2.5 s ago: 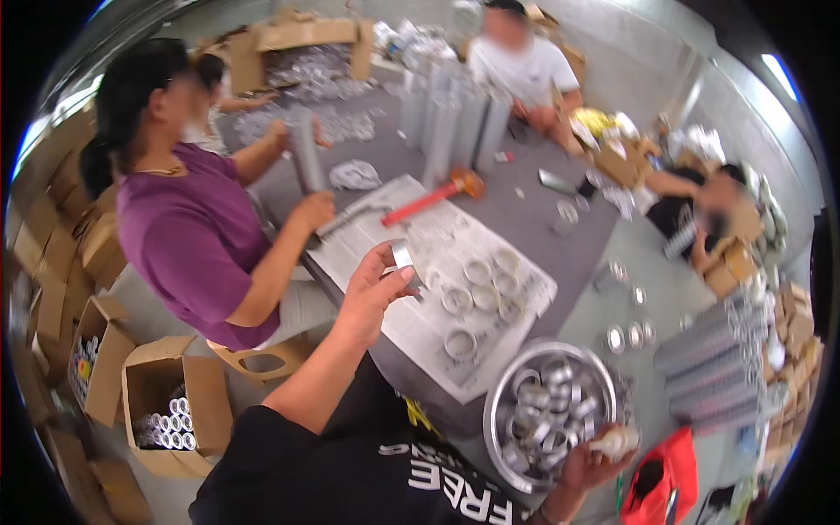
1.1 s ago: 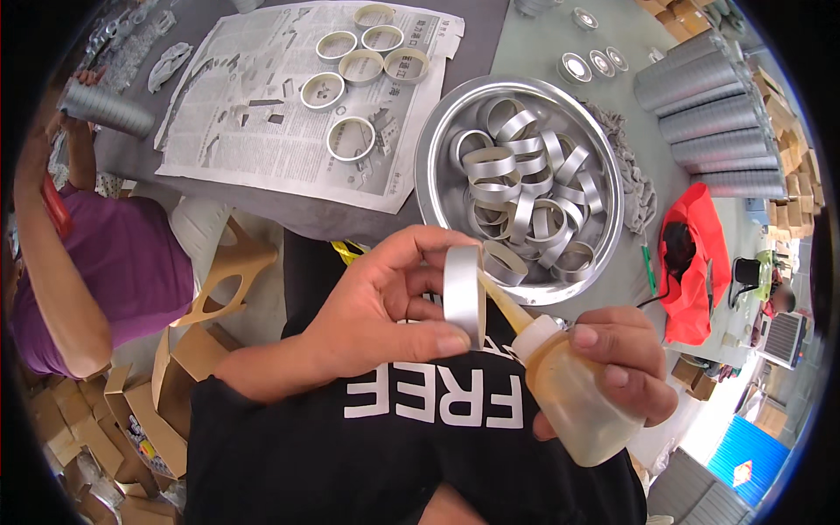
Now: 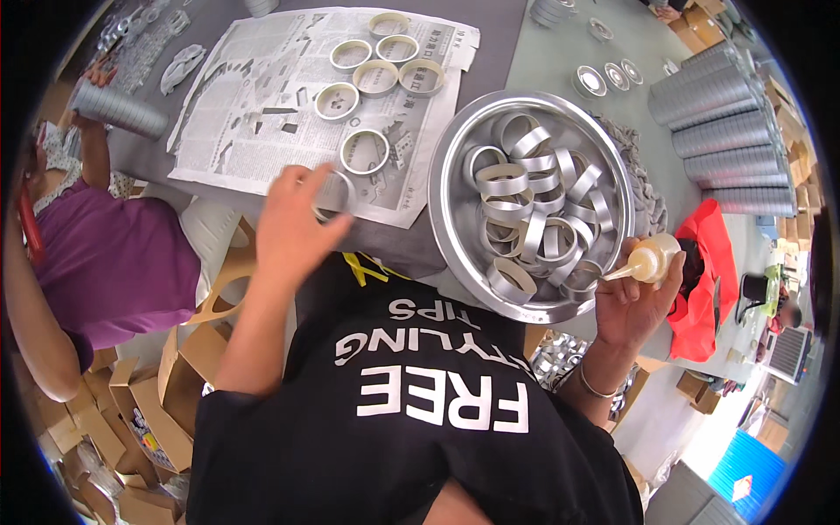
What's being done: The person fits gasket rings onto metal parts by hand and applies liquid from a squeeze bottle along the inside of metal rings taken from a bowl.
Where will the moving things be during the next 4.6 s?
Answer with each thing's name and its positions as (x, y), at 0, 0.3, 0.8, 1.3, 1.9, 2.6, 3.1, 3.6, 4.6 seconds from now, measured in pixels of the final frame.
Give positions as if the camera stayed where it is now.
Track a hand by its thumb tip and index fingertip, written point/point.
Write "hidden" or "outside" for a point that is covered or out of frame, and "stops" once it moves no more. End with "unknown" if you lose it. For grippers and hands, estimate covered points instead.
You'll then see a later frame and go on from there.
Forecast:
translucent squeeze bottle: (651, 259) (655, 260) (643, 266) (638, 258) (643, 261) (642, 277) (651, 268) (625, 394) (635, 308)
silver metal ring: (329, 194) (366, 148) stops
silver metal ring: hidden hidden hidden hidden (510, 159) (454, 182) (435, 195) (484, 286) (511, 332)
left hand: (342, 217)/(329, 169) (466, 210)/(471, 169) (475, 198)/(478, 169) (491, 186)/(485, 157) (521, 173)/(509, 141) (452, 178)/(454, 154) (455, 227)/(439, 155) (473, 276)/(498, 258) (489, 331)/(525, 307)
right hand: (681, 259)/(645, 235) (685, 262)/(647, 239) (674, 273)/(643, 250) (672, 265)/(644, 241) (677, 270)/(645, 237) (671, 283)/(647, 253) (683, 278)/(654, 242) (573, 441)/(676, 377) (650, 337)/(640, 266)

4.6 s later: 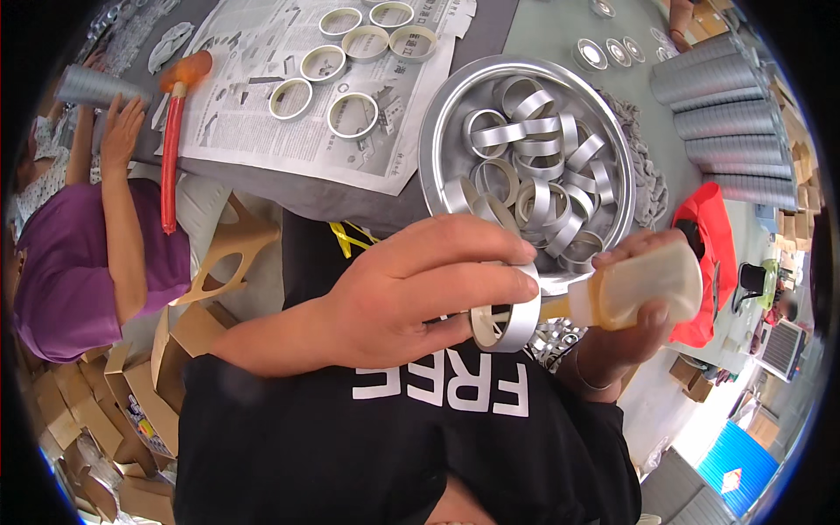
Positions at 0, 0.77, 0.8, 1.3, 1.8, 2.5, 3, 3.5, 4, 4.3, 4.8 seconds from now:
translucent squeeze bottle: (639, 287) (663, 242) (663, 243) (666, 254) (638, 370) (647, 340) (626, 222) (661, 248) (654, 252) (642, 258) (617, 387)
silver metal ring: (507, 307) (305, 72) stops
silver metal ring: (496, 217) (496, 217) (496, 217) (512, 225) (508, 241) (538, 283) (508, 269) (333, 74) stops
silver metal ring: hidden hidden hidden hidden (478, 197) (478, 197) (478, 197) (478, 197) (457, 179) (453, 210) (500, 263)
left hand: (482, 306)/(521, 280) (468, 212)/(459, 156) (491, 237)/(489, 182) (504, 248)/(494, 206) (476, 192)/(522, 238) (500, 320)/(555, 239) (474, 284)/(525, 229) (459, 213)/(460, 146) (445, 213)/(448, 146) (444, 243)/(447, 176) (459, 201)/(505, 251)
right hand: (656, 319)/(644, 244) (695, 250)/(661, 216) (696, 250)/(661, 216) (690, 264)/(663, 230) (576, 411)/(688, 353) (602, 390)/(678, 306) (656, 206)/(613, 194) (692, 252)/(658, 219) (688, 259)/(655, 220) (676, 268)/(645, 227) (555, 432)/(665, 380)

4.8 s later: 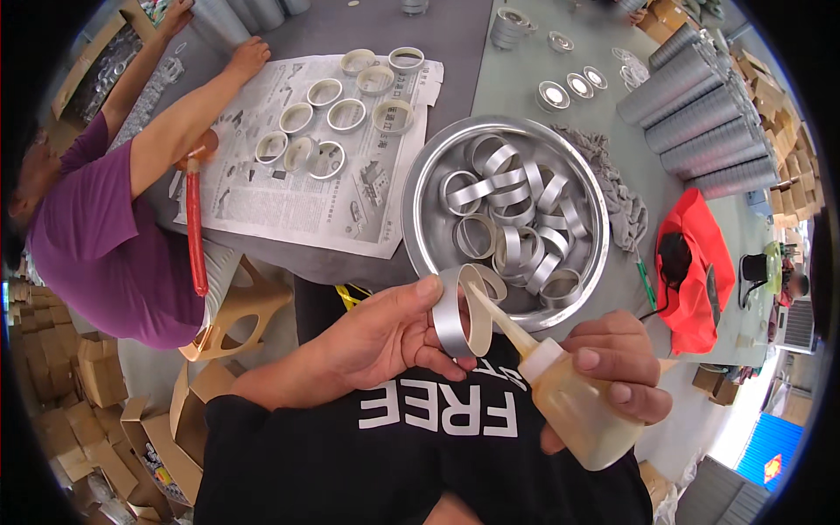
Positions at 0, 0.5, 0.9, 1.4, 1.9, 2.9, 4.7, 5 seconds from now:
translucent squeeze bottle: (581, 404) (577, 404) (611, 293) (645, 261) (636, 276) (573, 253) (565, 285) (596, 268)
silver metal ring: (462, 311) (479, 328) (492, 351) (348, 219) (347, 189) stops
silver metal ring: (487, 283) (487, 283) (487, 283) (487, 283) (487, 285) (504, 280) (496, 323) (497, 308)
left hand: (426, 265)/(480, 300) (466, 377)/(479, 275) (471, 357)/(504, 342) (361, 246)/(352, 202) (487, 306)/(476, 294) (498, 304)/(503, 269) (507, 325)/(511, 315) (498, 315)/(510, 308)
right hand: (534, 452)/(620, 391) (537, 444)/(615, 382) (638, 286)/(612, 243) (672, 256)/(636, 238) (664, 273)/(630, 252) (607, 242)/(566, 236) (605, 275)/(556, 263) (630, 264)/(595, 252)

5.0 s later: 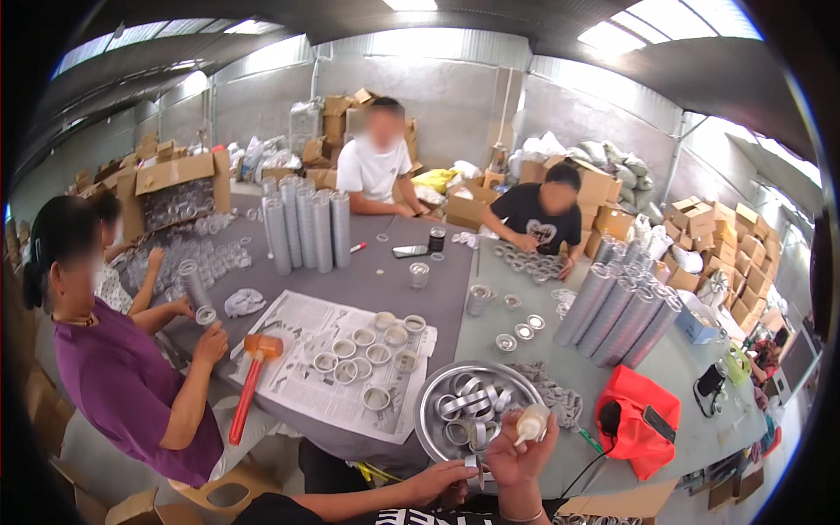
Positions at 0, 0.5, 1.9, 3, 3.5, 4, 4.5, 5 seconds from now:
translucent squeeze bottle: (532, 424) (577, 405) (592, 408) (574, 409) (599, 375) (598, 367) (588, 370) (576, 356)
silver metal ring: (474, 471) (491, 475) (469, 435) (458, 445) (467, 439) (478, 444) (471, 445) (466, 438)
left hand: (475, 475)/(484, 475) (482, 466)/(497, 471) (469, 438)/(471, 420) (453, 443)/(462, 426) (465, 440)/(471, 427) (473, 436)/(483, 430) (462, 438)/(471, 435) (459, 428)/(471, 427)
right hand: (556, 417)/(526, 413) (605, 397)/(576, 389) (615, 405)/(588, 390) (602, 406)/(574, 389) (628, 371)/(604, 348) (623, 361)/(596, 346) (613, 370)/(587, 350) (604, 356)/(580, 344)

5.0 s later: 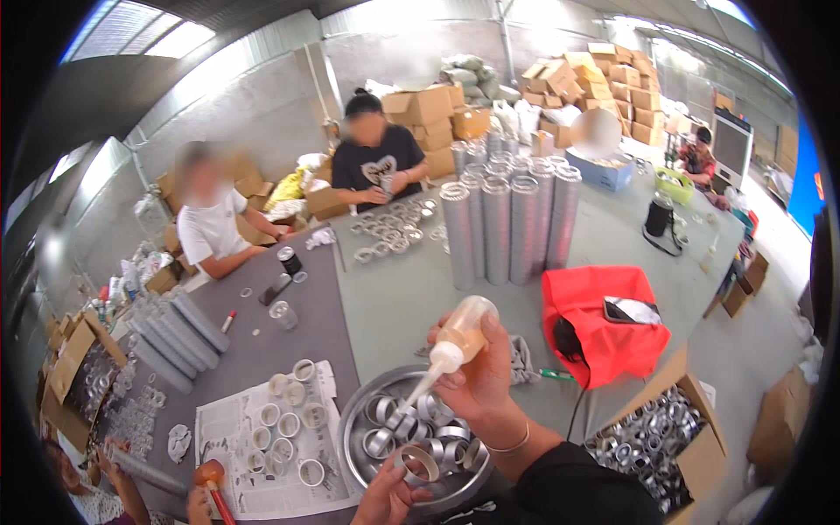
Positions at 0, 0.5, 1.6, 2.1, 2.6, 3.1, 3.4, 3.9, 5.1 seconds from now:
translucent squeeze bottle: (462, 335) (518, 373) (446, 496) (466, 433) (497, 336) (492, 344) (497, 345) (505, 379) (449, 455)
silver metal ring: (416, 465) (394, 463) (356, 473) (385, 482) (320, 488) (276, 451) stops
silver metal ring: hidden hidden (376, 443) (376, 443) (376, 443) (378, 436) (322, 488) (338, 490) (390, 503)
left hand: (399, 464)/(417, 448) (400, 484)/(407, 448) (379, 489)/(404, 460) (422, 510)/(410, 480) (349, 507)/(329, 476) (388, 460)/(380, 446) (341, 504)/(331, 499) (345, 503)/(334, 479) (405, 523)/(396, 498)
right hand: (502, 310)/(459, 316) (558, 352)/(510, 340) (443, 519)/(453, 476) (468, 456)/(462, 392) (509, 315)/(482, 334) (507, 323)/(479, 340) (512, 326)/(480, 340) (524, 363)/(487, 352) (449, 468)/(448, 424)

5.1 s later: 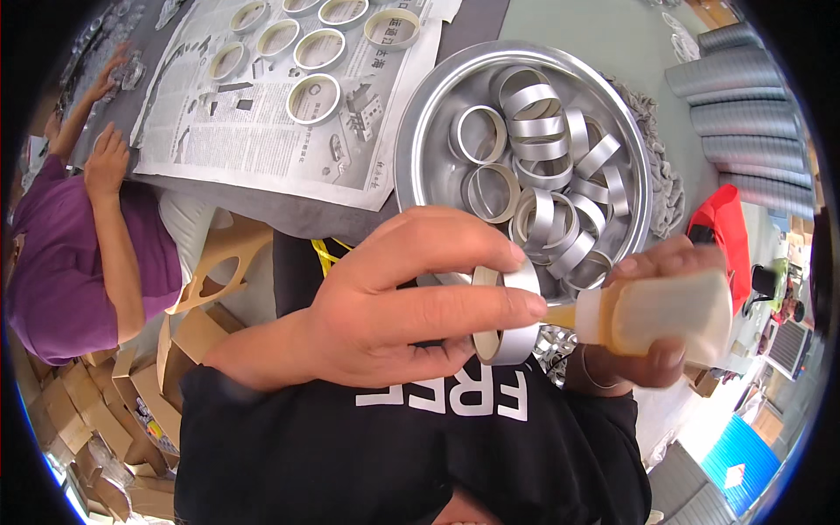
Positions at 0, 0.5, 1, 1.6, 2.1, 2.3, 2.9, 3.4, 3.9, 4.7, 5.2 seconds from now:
translucent squeeze bottle: (656, 316) (685, 232) (679, 253) (689, 284) (617, 382) (616, 380) (663, 342) (659, 241) (696, 246) (692, 263) (687, 264)
silver metal ring: (507, 310) (335, 178) (294, 114) stops
silver metal ring: (534, 218) (534, 218) (533, 215) (529, 204) (514, 260) (518, 259) (547, 294) (551, 302) (289, 112) (286, 103) (286, 103)
silver metal ring: (490, 193) (490, 193) (490, 193) (490, 193) (490, 193) (490, 193) (490, 193) (490, 193) (490, 193) (396, 148) (338, 184)
left hand: (470, 330)/(515, 300) (343, 205)/(343, 139) (514, 250)/(538, 188) (503, 181)/(533, 169) (470, 186)/(525, 255) (492, 202)/(523, 240) (513, 332)/(564, 239) (509, 302)/(572, 311) (310, 145)/(290, 96) (410, 201)/(392, 111) (329, 220)/(324, 146)
right hand: (664, 360)/(673, 258) (715, 234)/(681, 198) (710, 262)/(682, 226) (721, 310)/(701, 241) (556, 408)/(664, 373) (554, 401)/(663, 374) (635, 400)/(693, 299) (703, 225)/(652, 197) (725, 251)/(695, 218) (723, 272)/(690, 229) (720, 271)/(686, 228)

